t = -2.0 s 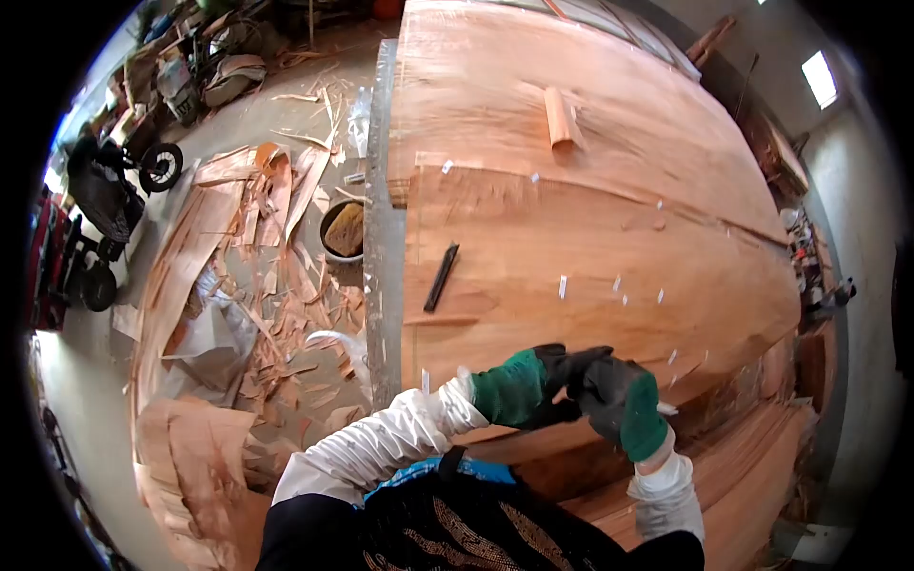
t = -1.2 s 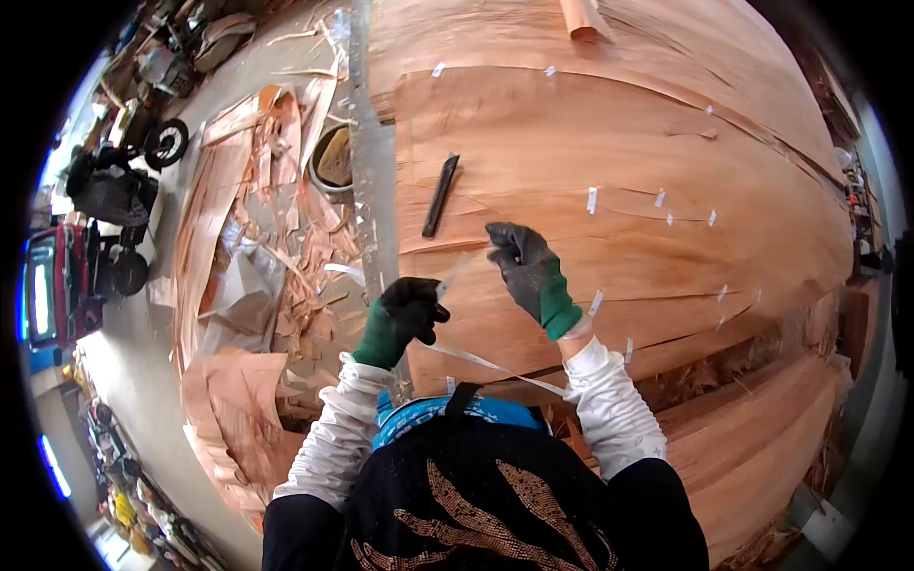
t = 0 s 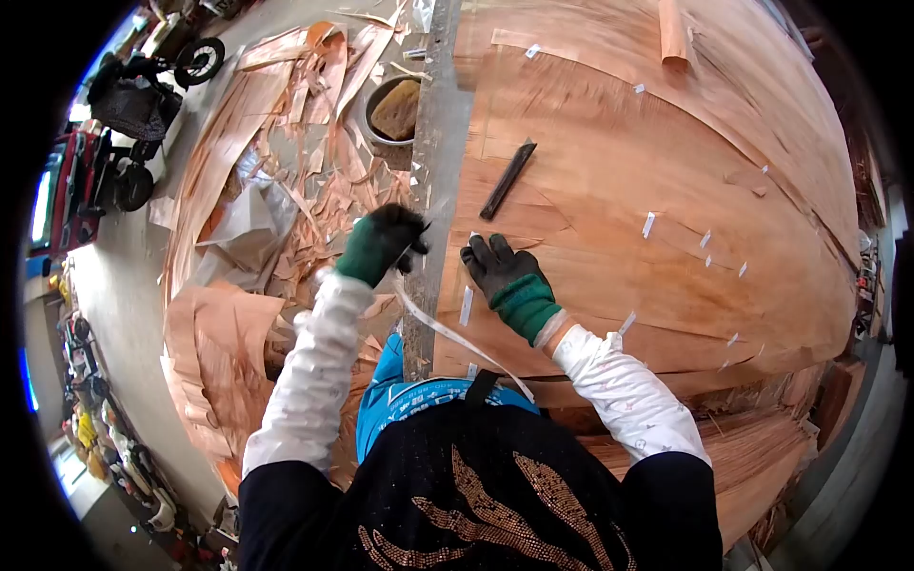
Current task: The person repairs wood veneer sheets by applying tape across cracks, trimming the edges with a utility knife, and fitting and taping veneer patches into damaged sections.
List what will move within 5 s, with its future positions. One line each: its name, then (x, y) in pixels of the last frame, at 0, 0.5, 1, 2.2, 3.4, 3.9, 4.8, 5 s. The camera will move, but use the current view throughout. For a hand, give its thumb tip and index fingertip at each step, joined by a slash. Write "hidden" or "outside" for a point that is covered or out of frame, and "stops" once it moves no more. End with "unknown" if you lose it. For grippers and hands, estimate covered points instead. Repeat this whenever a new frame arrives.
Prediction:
white paper tape strip: (436, 325) (468, 278) (443, 273) (566, 227) (460, 293) (214, 264) (403, 290) (405, 297)
black utility knife: (507, 180) (507, 180) (507, 180) (507, 180) (507, 180) (507, 180) (521, 163) (510, 199)
left hand: (413, 226)/(419, 227) (478, 168)/(475, 168) (429, 178)/(430, 180) (562, 229)/(556, 229) (462, 239)/(462, 243) (206, 283)/(216, 270) (390, 286)/(386, 295) (403, 286)/(388, 297)
right hand: (490, 273)/(470, 250) (502, 180)/(490, 157) (492, 184)/(489, 163) (607, 239)/(603, 209) (534, 274)/(531, 251) (533, 271)/(527, 246) (496, 191)/(534, 165) (490, 207)/(508, 186)

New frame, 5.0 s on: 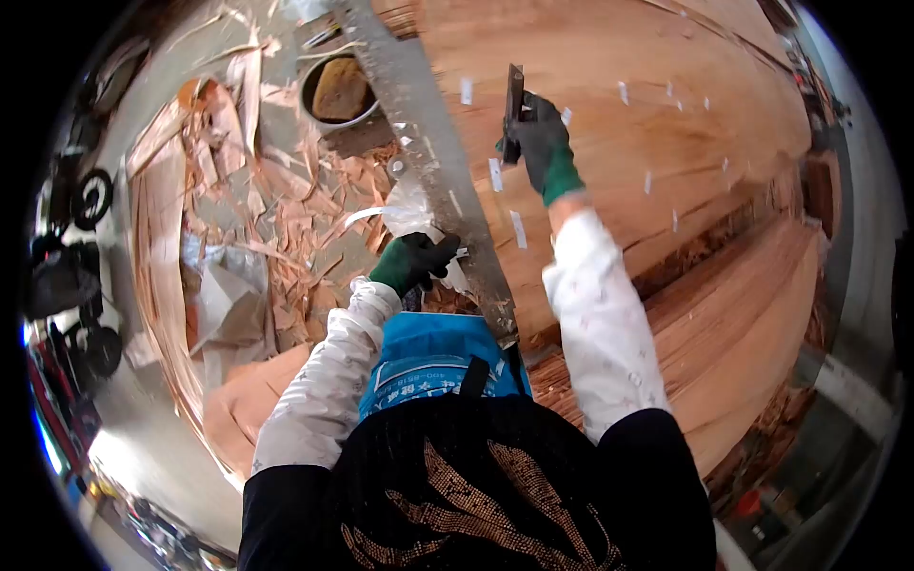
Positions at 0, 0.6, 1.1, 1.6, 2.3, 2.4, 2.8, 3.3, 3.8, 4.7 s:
black utility knife: (513, 114) (613, 422) (604, 463) (616, 495) hidden hidden hidden hidden (479, 380) (629, 541)
taped wood veneer sheet: (643, 114) (643, 114) (643, 114) (643, 114) (643, 114) (643, 114) (636, 115) (757, 135) (692, 132) (706, 351)
long bamboo stick: hidden (680, 470) (680, 470) (712, 430) (355, 149) (316, 150) (317, 67) (601, 171) (507, 366) (623, 529)
left hand: (455, 242)/(439, 263) (436, 221)/(425, 232) (479, 257)/(454, 250) (469, 254)/(439, 245) outside outside outside unknown
right hand: (507, 126)/(509, 103) (610, 425)/(615, 414) (592, 462)/(601, 457) (613, 484)/(624, 485) (438, 343)/(446, 337) (427, 348)/(434, 338) (417, 338)/(424, 328) (457, 360)/(466, 356) (462, 361)/(457, 360) (615, 546)/(618, 536)

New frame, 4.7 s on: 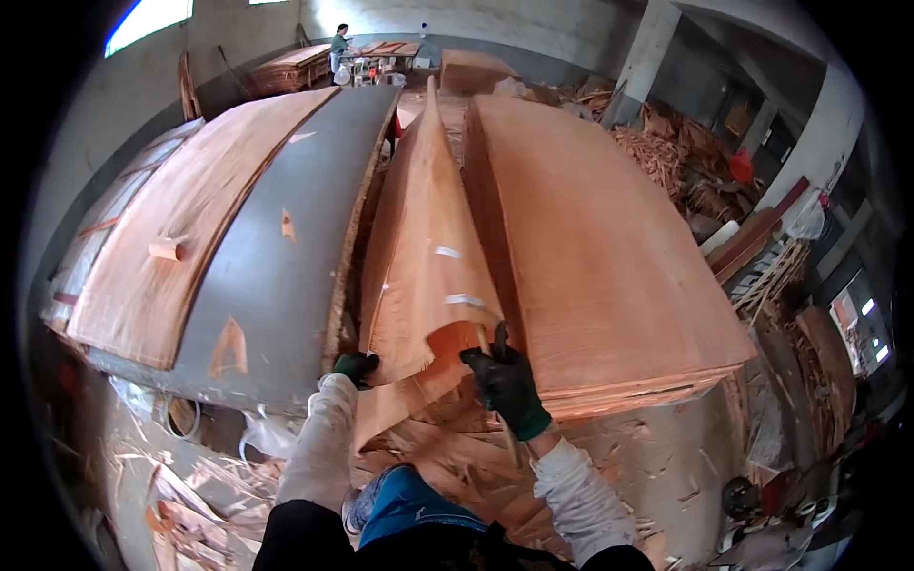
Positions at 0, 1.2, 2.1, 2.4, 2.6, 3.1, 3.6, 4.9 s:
black utility knife: (500, 338) (741, 328) (729, 367) (732, 352) (737, 346) (743, 341) (732, 358) (715, 352)
taped wood veneer sheet: (436, 243) (604, 221) (625, 263) (620, 284) (617, 293) (618, 294) (616, 276) (606, 277)
long bamboo stick: (486, 347) (712, 347) (716, 405) (718, 393) (727, 386) (742, 377) hidden hidden
left hand: (377, 356)/(374, 365) (619, 308)/(608, 312) (615, 343)/(607, 340) (523, 391)/(508, 390) (517, 378)/(499, 385) (504, 356)/(477, 365) (511, 369)/(488, 369) (497, 388)/(487, 382)
right hand: (476, 360)/(467, 355) (732, 333)/(723, 331) (725, 370)/(723, 372) (728, 358)/(723, 350) (733, 354)/(731, 355) (740, 347)/(738, 353) (726, 365)/(727, 352) (709, 359)/(710, 348)

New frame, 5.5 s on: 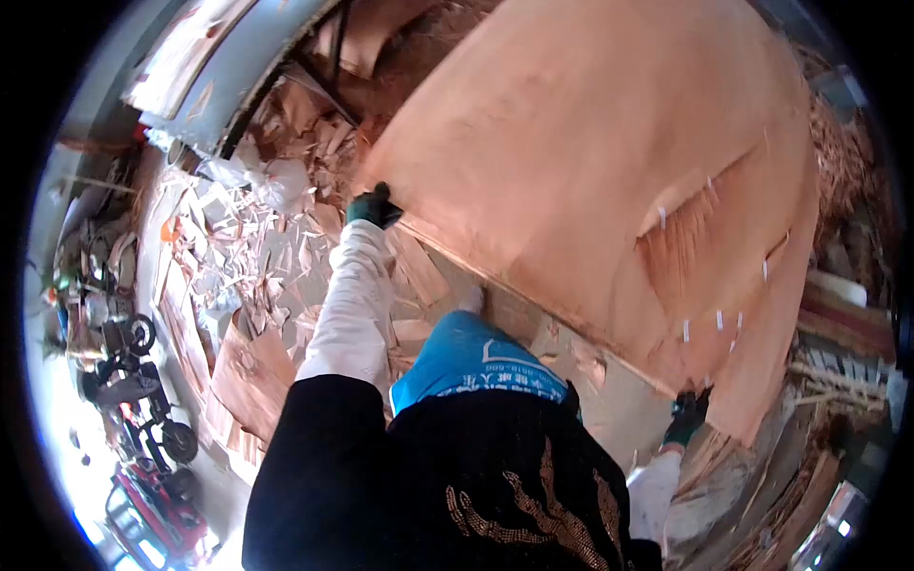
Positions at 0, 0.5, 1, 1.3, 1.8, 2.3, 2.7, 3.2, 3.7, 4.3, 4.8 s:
black utility knife: (706, 394) (699, 396) (691, 391) (670, 410) (655, 413) (655, 460) (653, 488) hidden hidden (659, 298) (583, 247)
taped wood veneer sheet: (628, 186) (641, 220) (683, 238) (706, 264) (750, 233) (744, 236) (742, 270) (640, 165) stops
long bamboo stick: hidden hidden (674, 393) (680, 403) (683, 408) (700, 438) (714, 461) (771, 431) (718, 444) (717, 165) (669, 97)
left hand: (390, 188)/(389, 196) (388, 213)/(378, 196) (373, 217)/(375, 198) (452, 208)/(447, 185) (619, 368)/(653, 359) (614, 364)/(651, 356) (620, 371)/(650, 358) (732, 283)/(752, 249) (670, 344)/(681, 345) (336, 359)/(330, 352) (239, 136)/(239, 125)
right hand: (689, 387)/(711, 380) (685, 394)/(702, 386) (682, 388)/(694, 382) (657, 408)/(660, 405) (645, 410)/(645, 402) (659, 445)/(660, 442) (649, 486)/(654, 484) (598, 491)/(602, 488) (625, 469)/(630, 460) (644, 284)/(637, 270) (566, 255)/(585, 239)

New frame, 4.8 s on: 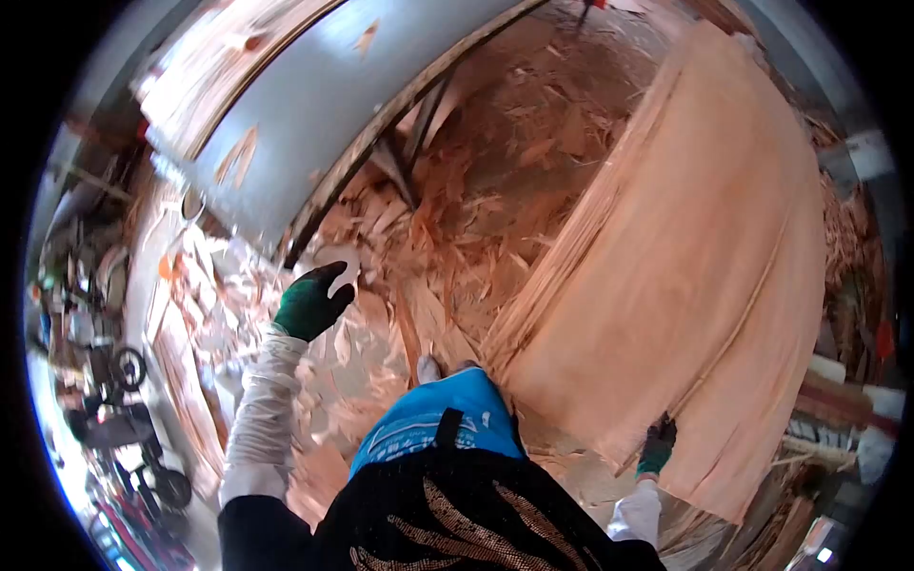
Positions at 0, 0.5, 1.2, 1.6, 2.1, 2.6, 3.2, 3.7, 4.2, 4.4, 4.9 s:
black utility knife: (665, 421) hidden hidden (518, 12) outside outside outside outside outside stops
long bamboo stick: (754, 300) (754, 296) (651, 19) stops
large plain veneer sheet: (221, 50) (221, 50) (221, 50) (221, 50) (221, 50) (221, 50) outside outside outside outside outside
left hand: (350, 291)/(342, 264) (381, 87)/(363, 77) (395, 72)/(370, 57) (395, 20)/(373, 15) (439, 86)/(428, 97) (486, 44)/(476, 48) outside outside outside outside outside
right hand: (652, 427)/(666, 413) (659, 422)/(662, 413) (540, 84)/(536, 77) (523, 13)/(512, 13) outside outside outside outside outside stops

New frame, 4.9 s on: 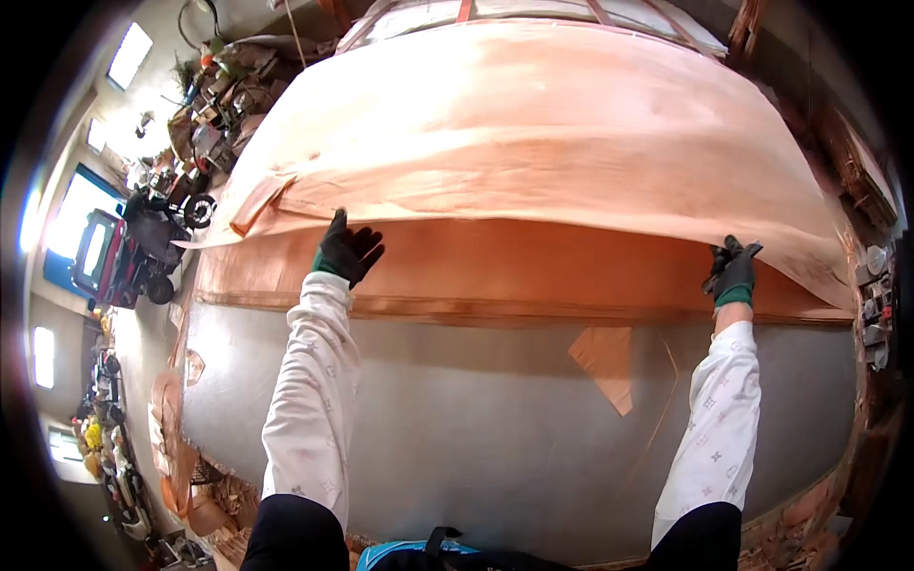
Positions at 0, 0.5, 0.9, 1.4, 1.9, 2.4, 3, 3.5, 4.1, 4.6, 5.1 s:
black utility knife: (748, 253) (712, 315) (675, 400) (680, 466) (629, 477) (571, 485) (470, 487) (368, 441) outside hidden hidden
large plain veneer sheet: (514, 136) (544, 163) (652, 246) (591, 276) (400, 330) (368, 317) (304, 358) stops
curled veneer piece: (260, 204) (260, 204) (260, 204) (260, 204) (260, 204) (260, 204) (256, 353) (201, 400) (194, 395) hidden hidden
long tapered veneer strip: hidden hidden hidden hidden (337, 378) (337, 378) (337, 378) (297, 354) (329, 410) (342, 323) (679, 319)
left hand: (342, 213)/(359, 223) (332, 272)/(340, 266) (332, 325)/(346, 324) (354, 424)/(366, 419) (331, 468)/(332, 461) (330, 493)/(343, 494) (229, 373)/(215, 361) (197, 403)/(188, 403) (259, 382)/(271, 379) (237, 353)/(237, 320) (734, 510)/(771, 496)
right hand: (726, 236)/(725, 235) (702, 298)/(704, 297) (659, 395)/(666, 389) (662, 451)/(674, 448) (661, 505)/(670, 489) (653, 487)/(663, 472) (459, 494)/(474, 474) (372, 449)/(374, 435) outside outside outside

